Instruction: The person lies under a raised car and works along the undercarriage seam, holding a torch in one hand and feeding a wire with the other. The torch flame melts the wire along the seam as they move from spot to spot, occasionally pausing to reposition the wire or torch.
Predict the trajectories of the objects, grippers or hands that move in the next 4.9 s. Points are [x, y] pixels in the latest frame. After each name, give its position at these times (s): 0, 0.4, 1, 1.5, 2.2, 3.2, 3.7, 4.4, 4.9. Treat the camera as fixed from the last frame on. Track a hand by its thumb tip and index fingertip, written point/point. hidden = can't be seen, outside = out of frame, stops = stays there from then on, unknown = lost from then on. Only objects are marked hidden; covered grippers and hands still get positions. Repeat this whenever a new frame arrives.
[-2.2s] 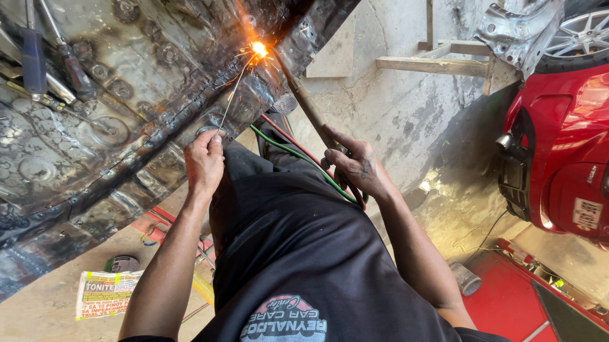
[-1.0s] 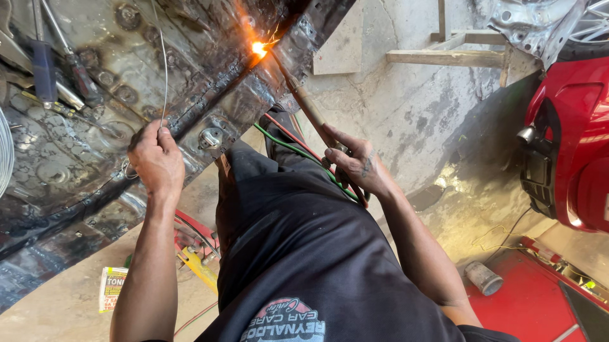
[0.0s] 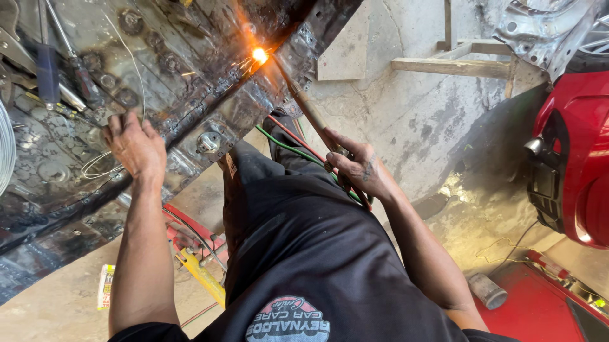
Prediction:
brass gas welding torch with hoses: [316, 120] [340, 115] [381, 198] [374, 187] [374, 196] [378, 194] stops
thin bent filler wire: [142, 87] [151, 103] stops
hammer with yellow and black handle: hidden outside outside [277, 77] [280, 78] [265, 66] [259, 69] [249, 78] [230, 62]
left hand: [146, 117]/[138, 103] [179, 60]/[182, 41] outside [224, 73]/[219, 77] [241, 70]/[236, 53] [238, 67]/[234, 49] [241, 70]/[236, 51] [236, 75]/[232, 56] [224, 65]/[218, 51]
right hand: [329, 157]/[327, 127] [356, 168]/[355, 139] [368, 242]/[379, 220] [363, 231]/[373, 207] [362, 239]/[373, 215] stops

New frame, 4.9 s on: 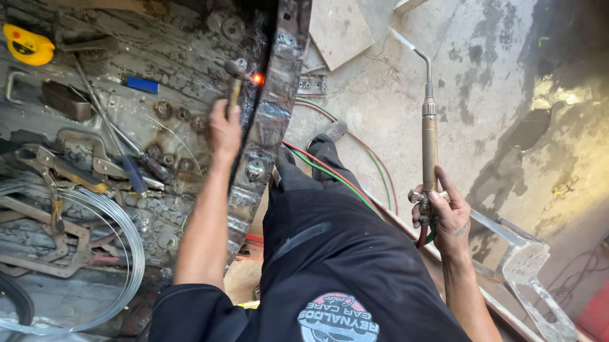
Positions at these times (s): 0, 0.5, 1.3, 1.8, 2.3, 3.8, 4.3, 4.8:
brass gas welding torch with hoses: [430, 144] [433, 138] [431, 140] [428, 130] [433, 127] [442, 122] [411, 123] [383, 117]
thin bent filler wire: [194, 160] [194, 160] [194, 160] [194, 160] [192, 160] hidden [288, 176] [243, 156]
hammer with yellow and black handle: [234, 97] [193, 101] [247, 106] [198, 99] [182, 108] stops
left hand: [237, 103]/[229, 96] [203, 111]/[193, 107] [246, 118]/[240, 122] [203, 109]/[193, 101] [198, 185]/[194, 184] outside [255, 230]/[255, 221] [248, 190]/[247, 189]
right hand: [433, 193]/[439, 165] [440, 186]/[445, 158] [436, 192]/[440, 164] [434, 180]/[439, 151] [439, 177]/[443, 148] [450, 162]/[446, 134] [433, 179]/[430, 145] [412, 180]/[409, 141]

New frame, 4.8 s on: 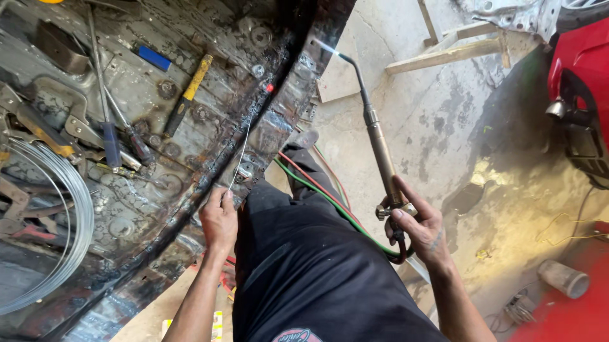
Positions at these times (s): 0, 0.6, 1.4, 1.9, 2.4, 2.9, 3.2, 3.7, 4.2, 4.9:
brass gas welding torch with hoses: [381, 152] [355, 133] [322, 146] [319, 149] stops
thin bent filler wire: [242, 155] [243, 146] [251, 143] [253, 143] [254, 148] [254, 149] [254, 149] [253, 149] [253, 148] [260, 150]
left hand: [229, 192]/[228, 190] [233, 186]/[233, 183] [240, 193]/[241, 187] [238, 195]/[239, 189] [238, 200]/[238, 193] [238, 198]/[239, 192] [240, 195]/[240, 189] stops
right hand: [396, 213]/[398, 178] [376, 179]/[371, 151] [340, 179]/[335, 155] [338, 183]/[334, 158] [337, 187]/[332, 164] [336, 188]/[331, 164] [336, 190]/[332, 166] stops

